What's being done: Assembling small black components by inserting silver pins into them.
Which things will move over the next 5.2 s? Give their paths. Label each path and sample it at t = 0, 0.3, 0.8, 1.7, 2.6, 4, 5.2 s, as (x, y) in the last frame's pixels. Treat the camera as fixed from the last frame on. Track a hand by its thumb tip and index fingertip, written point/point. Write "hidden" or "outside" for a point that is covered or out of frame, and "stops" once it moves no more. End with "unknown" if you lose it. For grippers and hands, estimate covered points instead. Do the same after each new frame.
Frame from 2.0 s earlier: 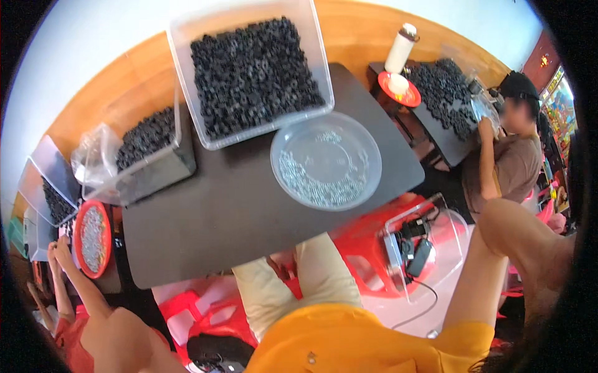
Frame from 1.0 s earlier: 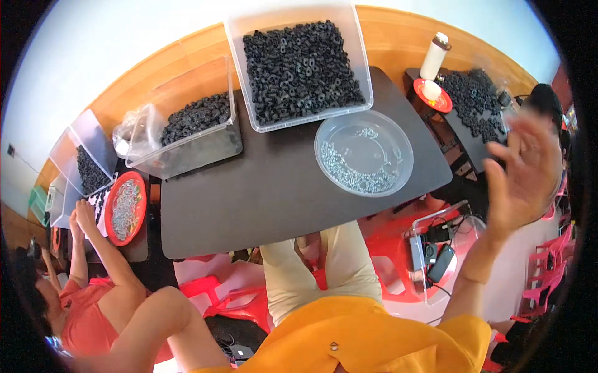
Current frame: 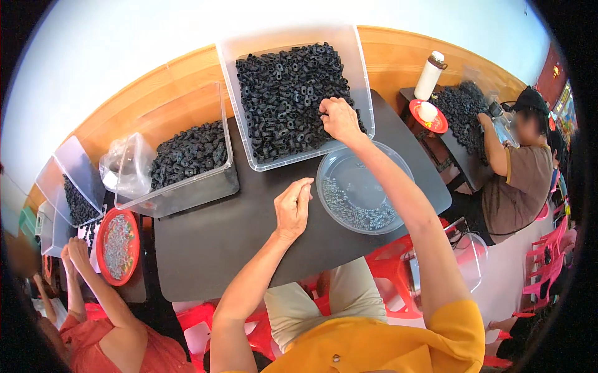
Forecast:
small black plastic component: hidden (333, 108) (344, 135) (319, 192) (321, 192) (318, 190) (326, 192)
small black plastic component: hidden hidden hidden hidden hidden (317, 105) (332, 192)
small silver pin: hidden hidden hidden (371, 170) (327, 190) hidden hidden
left hand: (308, 186)/(311, 180) (308, 185)/(310, 181) (305, 182)/(309, 181) (313, 187)/(315, 181) (323, 197)/(322, 186) (320, 194)/(317, 186) (325, 195)/(326, 187)
right hand: (327, 116)/(325, 110) (334, 111)/(335, 107) (347, 138)/(348, 132) (378, 171)/(378, 167) (333, 189)/(331, 188) (320, 105)/(319, 101) (338, 194)/(335, 190)

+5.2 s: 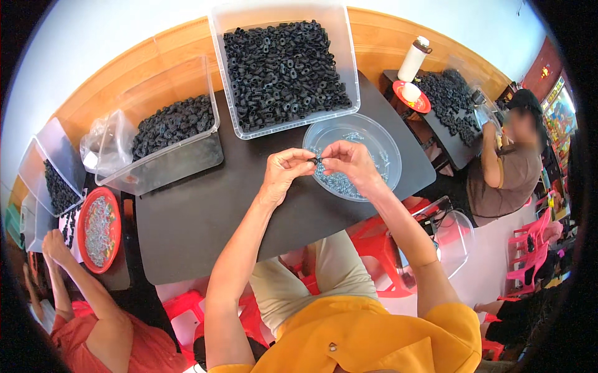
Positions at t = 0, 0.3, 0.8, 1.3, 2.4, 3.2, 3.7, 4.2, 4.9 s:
small black plastic component: (312, 160) (313, 162) (313, 164) (301, 157) (301, 157) hidden hidden (310, 160) (313, 160)
small black plastic component: (319, 159) (319, 162) (319, 164) (305, 155) (303, 155) hidden hidden (312, 158) (316, 158)
left hand: (311, 163)/(312, 155) (313, 165)/(315, 157) (314, 168)/(315, 161) (302, 160)/(301, 154) (300, 155)/(302, 151) (304, 156)/(305, 156) (306, 156)/(309, 157) (308, 159)/(312, 156) (310, 160)/(311, 156)
right hand: (325, 161)/(322, 157) (324, 163)/(323, 158) (326, 161)/(324, 158) (312, 158)/(307, 150) (304, 161)/(304, 146) (305, 164)/(301, 143) (311, 157)/(307, 151) (319, 156)/(317, 152) (321, 155)/(319, 151)

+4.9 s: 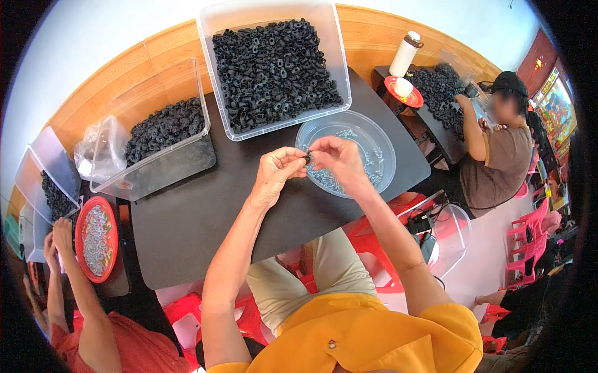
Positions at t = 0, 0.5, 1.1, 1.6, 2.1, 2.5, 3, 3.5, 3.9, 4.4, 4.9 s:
small black plastic component: (306, 159) (307, 162) (300, 160) (290, 152) (276, 141) (264, 132) hidden hidden hidden hidden hidden
small black plastic component: (309, 158) (310, 162) (303, 160) (292, 152) (278, 141) (265, 131) hidden hidden hidden hidden hidden
left hand: (303, 159)/(304, 155) (305, 163)/(307, 157) (301, 161)/(300, 158) (287, 153)/(287, 152) (286, 153)/(285, 152) (258, 136)/(256, 129) (204, 111)/(203, 96) (425, 255)/(439, 230) (389, 277)/(407, 235) outside/(343, 22) outside
right hand: (314, 154)/(312, 150) (315, 159)/(313, 157) (309, 155)/(308, 153) (291, 162)/(287, 148) (289, 161)/(284, 149) (288, 191)/(286, 171) (282, 228)/(284, 220) (249, 242)/(251, 236) (250, 244)/(252, 242) (254, 243)/(251, 237) (257, 245)/(250, 239)

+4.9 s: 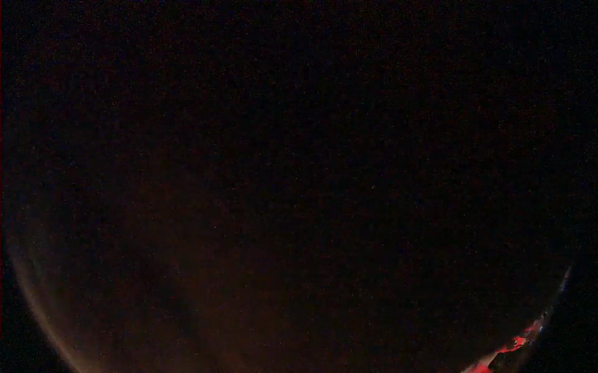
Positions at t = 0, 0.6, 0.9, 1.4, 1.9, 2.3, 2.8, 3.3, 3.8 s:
small black plastic component: hidden hidden hidden hidden hidden hidden (293, 163) (293, 170) (293, 176)
left hand: (139, 50)/(284, 27) (78, 111)/(209, 68) (97, 109)/(239, 79) (285, 121)/(289, 124) (323, 125)/(326, 116) (328, 124)/(329, 121) (290, 153)/(296, 154) (291, 177)/(291, 172) (296, 182)/(295, 174)
right hand: (252, 248)/(246, 242) (254, 255)/(249, 244) (249, 256)/(244, 248) (383, 171)/(381, 168) (377, 180)/(372, 175) (378, 186)/(374, 181) (366, 173)/(364, 169) (354, 169)/(352, 165) (330, 167)/(331, 167)

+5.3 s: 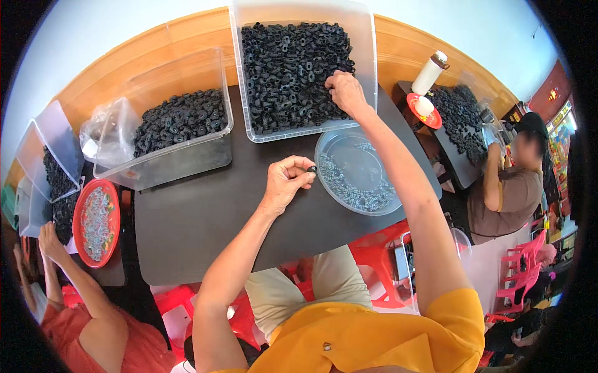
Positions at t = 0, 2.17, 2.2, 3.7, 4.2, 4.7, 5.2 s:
small black plastic component: (329, 88) (315, 172) (315, 172) hidden hidden hidden hidden
left hand: (312, 174)/(313, 165) (309, 173)/(310, 166) (309, 173)/(310, 167) (297, 169)/(297, 167) (295, 164)/(293, 163) (303, 168)/(300, 164) (302, 168)/(302, 174)
right hand: (334, 88)/(328, 85) (319, 169)/(320, 169) (319, 169)/(320, 169) (303, 178)/(300, 170) (297, 174)/(300, 162) (300, 177)/(311, 165) (305, 172)/(313, 163)

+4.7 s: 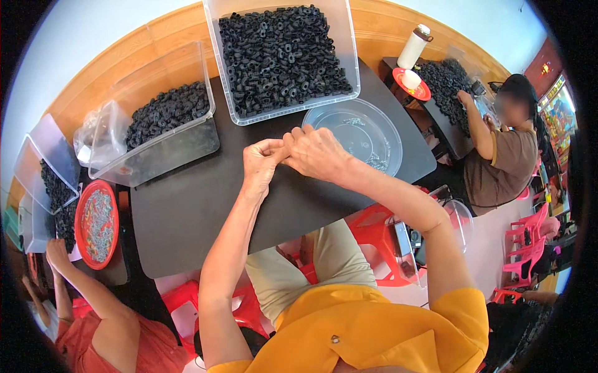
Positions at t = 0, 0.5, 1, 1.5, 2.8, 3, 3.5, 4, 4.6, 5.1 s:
small black plastic component: hidden hidden hidden hidden (307, 96) (304, 137) (306, 150) stops
left hand: (290, 147)/(288, 144) (290, 148)/(291, 154) (288, 147)/(292, 152) (240, 124)/(235, 114) (308, 104)/(308, 93) (305, 137)/(305, 129) (301, 152)/(301, 146) stops
right hand: (289, 156)/(298, 144) (293, 151)/(300, 141) (288, 154)/(298, 145) (285, 196)/(290, 172) (287, 214)/(291, 208) (324, 191)/(327, 187) (351, 146)/(350, 143) (319, 144)/(316, 141) (316, 148)/(317, 146) (323, 82)/(318, 77)

